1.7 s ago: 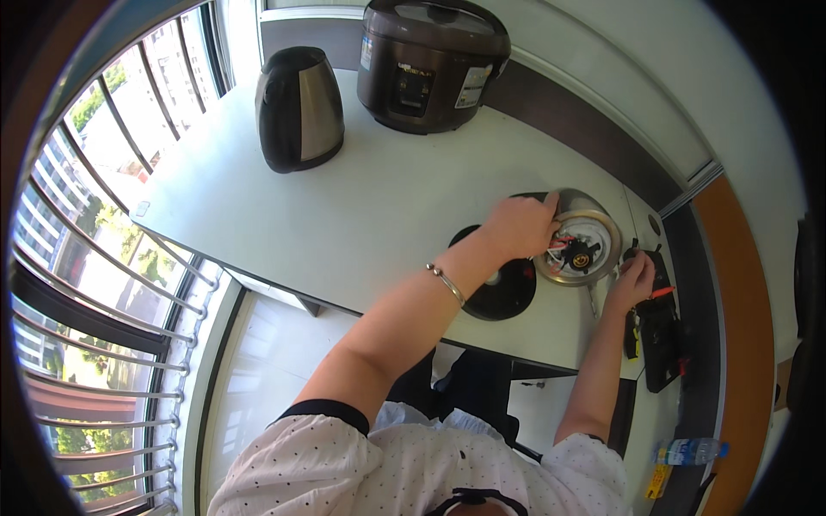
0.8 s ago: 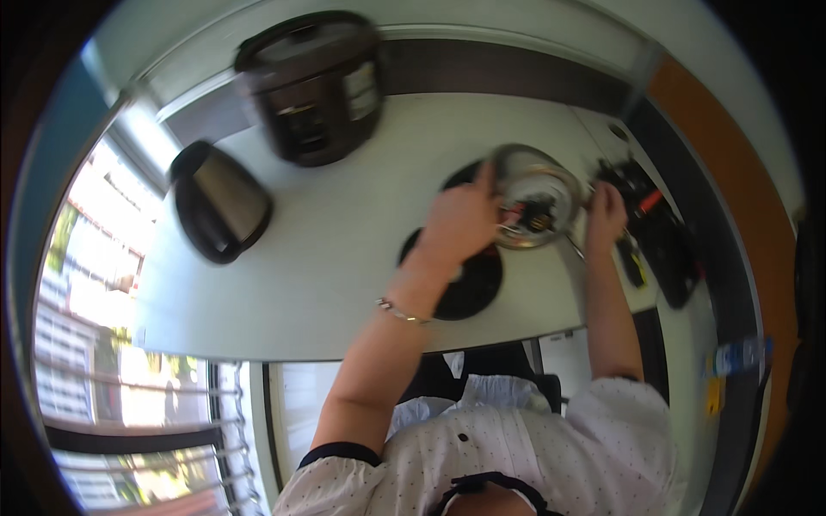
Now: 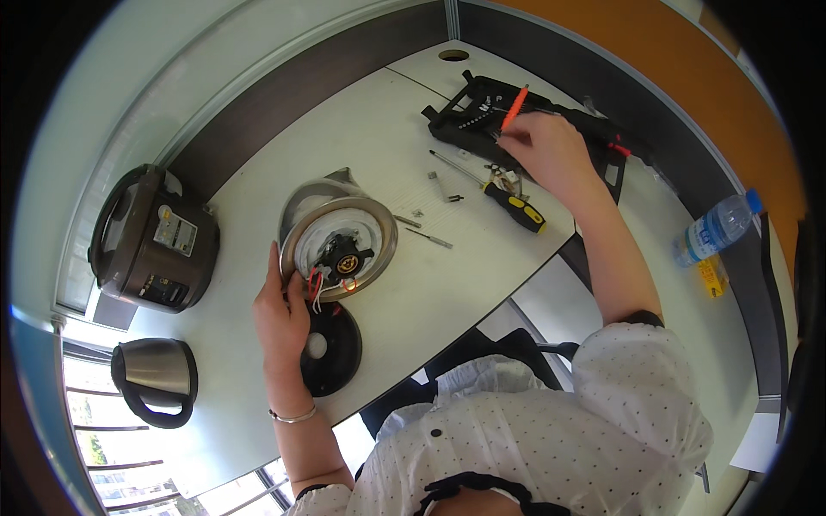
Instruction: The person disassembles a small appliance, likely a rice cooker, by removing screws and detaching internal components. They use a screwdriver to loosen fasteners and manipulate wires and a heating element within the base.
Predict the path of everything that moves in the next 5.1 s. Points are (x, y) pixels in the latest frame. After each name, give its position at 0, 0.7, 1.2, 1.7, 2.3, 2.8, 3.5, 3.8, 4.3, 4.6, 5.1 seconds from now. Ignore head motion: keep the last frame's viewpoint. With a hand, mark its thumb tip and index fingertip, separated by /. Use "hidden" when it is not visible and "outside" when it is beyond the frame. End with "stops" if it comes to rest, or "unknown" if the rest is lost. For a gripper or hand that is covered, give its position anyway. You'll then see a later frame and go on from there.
small chrome socket: hidden hidden hidden hidden (484, 97) (476, 84) (452, 172) (405, 218) (368, 225) (370, 221) (375, 206)
left hand: (294, 276)/(275, 242) (289, 285)/(271, 246) (285, 296)/(269, 255) (285, 297)/(268, 254) (287, 295)/(271, 253) (291, 289)/(274, 249) (302, 272)/(281, 242) (305, 266)/(284, 239) (305, 264)/(283, 235) (309, 264)/(284, 238) (316, 265)/(289, 240)
right hand: (505, 142)/(512, 141) (502, 105)/(494, 100) (495, 107)/(487, 105) (491, 110)/(489, 104) (486, 96)/(484, 95) (479, 79)/(473, 90) (465, 182)/(448, 169) (408, 226)/(409, 218) (380, 233)/(376, 224) (382, 229)/(385, 224) (373, 211)/(392, 213)

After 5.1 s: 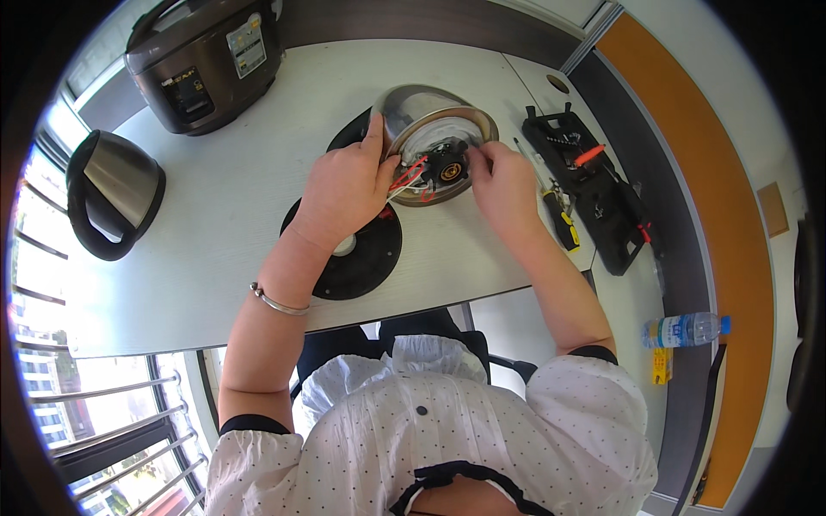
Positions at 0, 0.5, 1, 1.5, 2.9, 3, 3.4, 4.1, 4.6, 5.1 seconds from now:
stainless steel kettle body with exposed wiring: (436, 144) (433, 145) (430, 146) (426, 148) (414, 150) (418, 150) (422, 148) (428, 143) stops
small chrome socket: (470, 147) (466, 151) (499, 164) (579, 137) hidden hidden hidden hidden hidden hidden
small chrome socket: hidden hidden hidden hidden (571, 137) (577, 127) (566, 120) (472, 159) (462, 153) (464, 153)
left hand: (391, 159)/(376, 121) (385, 155)/(373, 117) (379, 154)/(371, 116) (371, 157)/(367, 115) (352, 168)/(357, 121) (355, 166)/(361, 117) (361, 162)/(364, 115) (377, 158)/(369, 117) (381, 159)/(373, 117) (386, 160)/(371, 121)
right hand: (467, 149)/(478, 163) (473, 145)/(463, 166) (506, 161)/(495, 175) (580, 143)/(585, 139) (574, 134)/(575, 134) (578, 127)/(577, 127) (566, 128)/(565, 120) (472, 171)/(480, 158) (467, 170)/(468, 153) (467, 171)/(467, 153)

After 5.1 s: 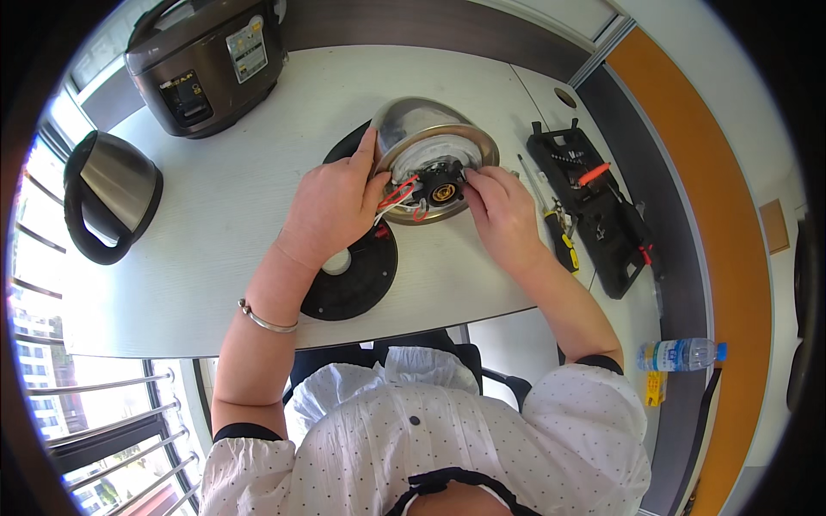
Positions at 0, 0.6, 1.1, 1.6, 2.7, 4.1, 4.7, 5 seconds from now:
stainless steel kettle body with exposed wiring: (432, 160) (433, 160) (431, 161) (418, 164) (406, 162) (392, 162) stops
small chrome socket: (465, 172) (466, 175) (468, 163) (552, 145) (571, 154) hidden hidden hidden
left hand: (383, 177)/(369, 135) (387, 182)/(371, 137) (383, 183)/(374, 137) (359, 177)/(357, 129) (337, 181)/(346, 131) (325, 182)/(334, 140) stops
right hand: (467, 190)/(468, 172) (467, 181)/(479, 183) (465, 160)/(466, 185) (551, 152)/(558, 153) (575, 160)/(576, 155) (588, 177)/(592, 176) (594, 195)/(589, 182) (597, 191)/(591, 180)

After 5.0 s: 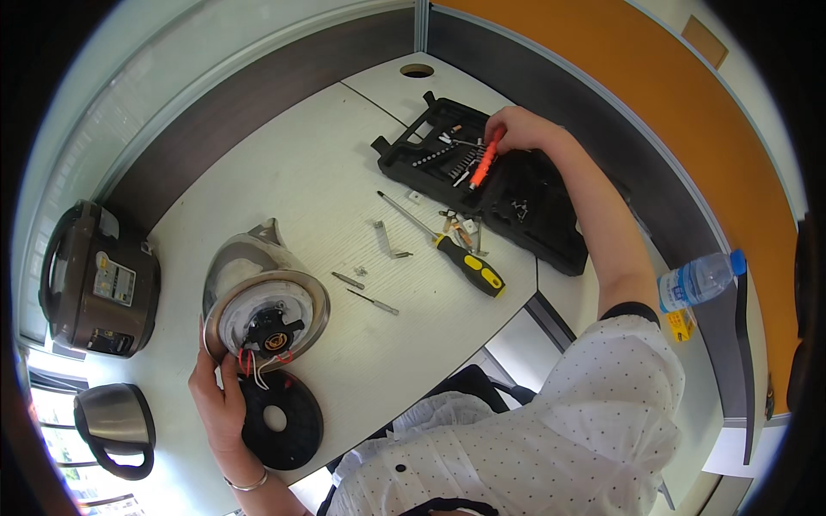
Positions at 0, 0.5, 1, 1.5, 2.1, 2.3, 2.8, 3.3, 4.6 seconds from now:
right hand: (502, 153)/(489, 143) (497, 152)/(487, 144) (481, 139)/(486, 126) (477, 139)/(476, 128) (474, 136)/(483, 127) (471, 126)/(485, 127) (492, 141)/(496, 124) (498, 166)/(500, 146) (425, 238)/(411, 221)

